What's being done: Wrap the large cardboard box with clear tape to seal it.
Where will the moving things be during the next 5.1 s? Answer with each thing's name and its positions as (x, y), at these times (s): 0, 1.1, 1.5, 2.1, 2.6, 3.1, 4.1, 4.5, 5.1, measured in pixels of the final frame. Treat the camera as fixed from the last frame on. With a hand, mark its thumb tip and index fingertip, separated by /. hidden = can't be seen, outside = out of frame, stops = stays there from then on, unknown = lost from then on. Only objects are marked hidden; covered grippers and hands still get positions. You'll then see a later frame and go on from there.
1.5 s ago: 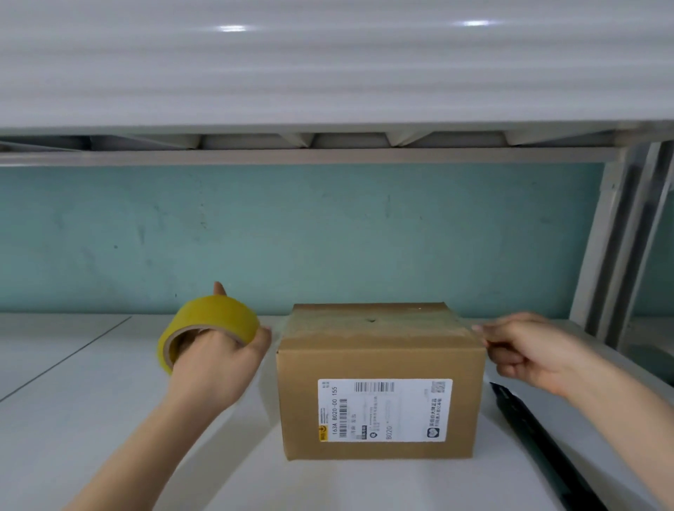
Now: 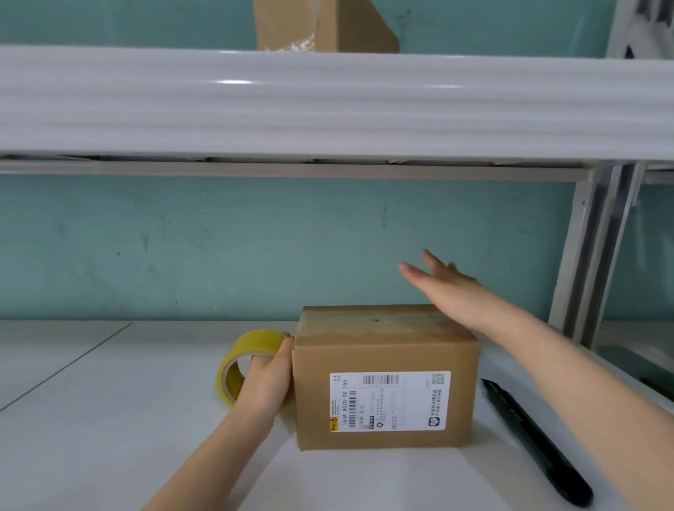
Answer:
brown cardboard box with shipping label: (384, 379) (364, 337) (349, 351) (382, 368) (387, 367) (371, 337) (390, 376) (392, 376) (376, 343)
yellowish roll of clear tape: (258, 370) (179, 337) (208, 336) (273, 327) (267, 328) (181, 347) (254, 349) (260, 350) (224, 337)
left hand: (296, 336)/(310, 354) (223, 292)/(229, 285) (238, 280)/(238, 272) (311, 288)/(307, 273) (275, 273)/(271, 275) (215, 292)/(188, 278) (306, 339)/(271, 287) (319, 339)/(289, 296) (240, 279)/(242, 283)
right hand: (397, 262)/(414, 249) (330, 338)/(327, 206) (369, 324)/(380, 228) (326, 340)/(358, 293) (342, 357)/(295, 246) (402, 335)/(398, 209) (318, 382)/(367, 335) (308, 373)/(295, 310) (349, 346)/(321, 249)

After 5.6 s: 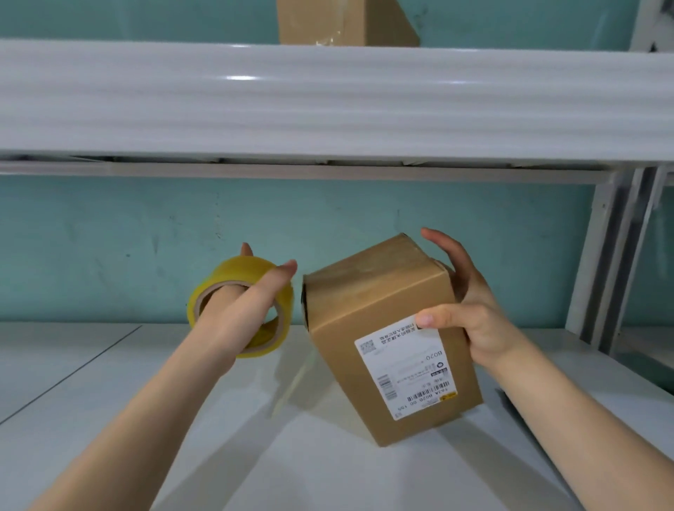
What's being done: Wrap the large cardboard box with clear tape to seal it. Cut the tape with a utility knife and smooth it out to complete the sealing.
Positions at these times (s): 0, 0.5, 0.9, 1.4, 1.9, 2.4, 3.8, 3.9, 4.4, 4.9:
brown cardboard box with shipping label: (393, 339) (391, 325) (404, 357) (428, 361) (430, 366) (431, 373) (431, 373) (431, 373) (431, 373) (431, 366)
yellowish roll of clear tape: (240, 307) (248, 298) (285, 327) (307, 320) (304, 320) (301, 328) (314, 333) (320, 334) (314, 329) (333, 273)
black utility knife: (510, 404) (510, 404) (510, 404) (510, 404) (510, 404) (510, 404) (389, 277) (395, 278) (538, 265) (542, 451)
left hand: (289, 257)/(281, 254) (293, 249)/(265, 241) (320, 287)/(304, 278) (349, 295)/(338, 284) (357, 285)/(333, 275) (347, 288)/(342, 303) (342, 286)/(344, 310) (331, 281)/(342, 312) (336, 279)/(348, 311) (377, 239)/(332, 216)
right hand: (423, 330)/(414, 232) (424, 310)/(427, 232) (431, 341)/(432, 271) (355, 294)/(384, 286) (343, 330)/(344, 258) (442, 201)/(435, 188) (346, 271)/(355, 272) (354, 269)/(362, 270) (489, 231)/(486, 237) (502, 380)/(526, 399)

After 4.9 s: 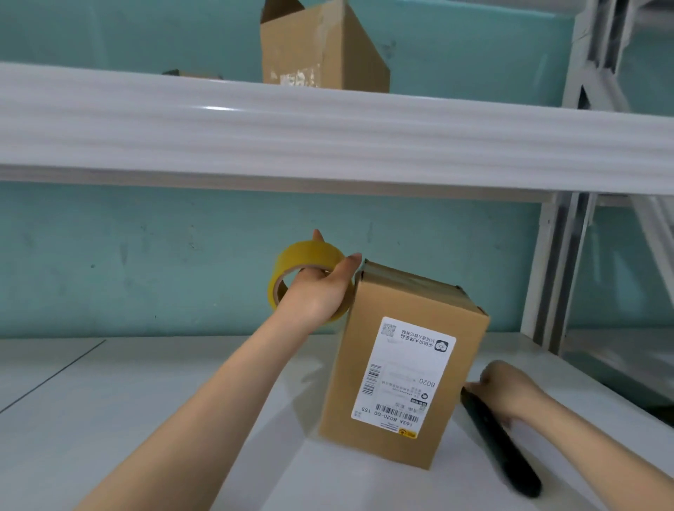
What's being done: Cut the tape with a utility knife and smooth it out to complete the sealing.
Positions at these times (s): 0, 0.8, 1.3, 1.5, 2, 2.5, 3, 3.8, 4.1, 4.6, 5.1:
brown cardboard box with shipping label: (402, 365) (417, 338) (373, 361) (374, 365) (390, 383) (390, 388) (394, 384) (416, 383) stops
yellowish roll of clear tape: (311, 282) (258, 250) (218, 311) (230, 330) (262, 337) (268, 352) (269, 357) (294, 354) (300, 356) (299, 356) (301, 351)
black utility knife: (500, 441) (503, 439) (503, 439) (503, 439) (503, 439) (503, 439) (510, 447) (517, 456) (528, 453) (543, 345) (381, 315)
left hand: (352, 250)/(310, 228) (317, 208)/(276, 200) (276, 286)/(272, 308) (288, 296)/(278, 314) (319, 302)/(299, 326) (313, 322)/(307, 343) (307, 325)/(317, 343) (331, 311)/(342, 337) (337, 309)/(344, 331) (334, 300)/(342, 337) (326, 300)/(323, 314)
right hand: (466, 380)/(486, 395) (420, 316)/(394, 210) (420, 349)/(403, 283) (427, 365)/(409, 295) (452, 392)/(428, 313) (452, 397)/(419, 332) (300, 409)/(316, 318) (506, 431)/(517, 422) (507, 419)/(513, 419) (541, 324)/(549, 338) (362, 291)/(364, 307)

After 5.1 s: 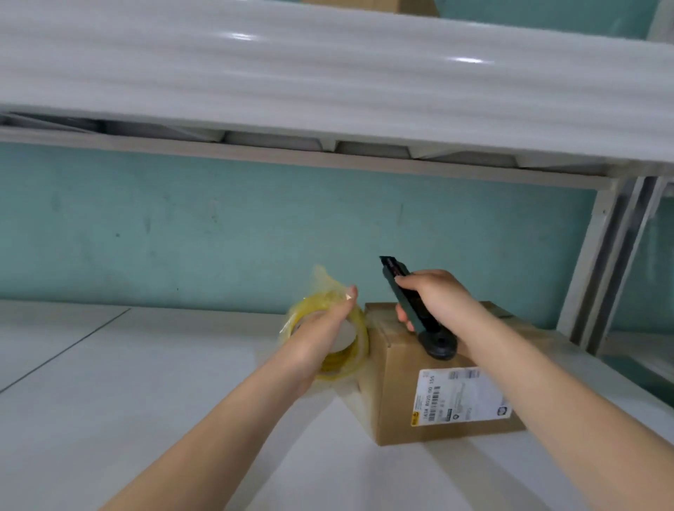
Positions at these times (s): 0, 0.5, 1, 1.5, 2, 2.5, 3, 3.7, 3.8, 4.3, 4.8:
brown cardboard box with shipping label: (448, 377) (448, 377) (448, 377) (448, 377) (448, 377) (448, 377) (388, 346) (373, 346) (373, 346) (339, 370) (337, 372)
yellowish roll of clear tape: (325, 337) (304, 339) (294, 337) (272, 340) (251, 343) (248, 342) (249, 341) (252, 363) (250, 361) (225, 370) (232, 375)
black utility knife: (418, 307) (411, 313) (404, 321) (372, 306) (360, 308) (369, 306) (393, 290) (489, 340) (501, 361) (485, 429) (495, 434)
left hand: (356, 285)/(350, 300) (311, 271)/(320, 290) (340, 316)/(321, 346) unknown
right hand: (395, 278)/(396, 295) (383, 287)/(386, 300) (383, 297)/(379, 309) (353, 296)/(357, 308) (335, 307)/(349, 323) (343, 307)/(344, 323) (359, 294)/(353, 309) (488, 316)/(495, 332) (497, 343)/(501, 351) (465, 404)/(469, 402) (403, 274)/(392, 269)

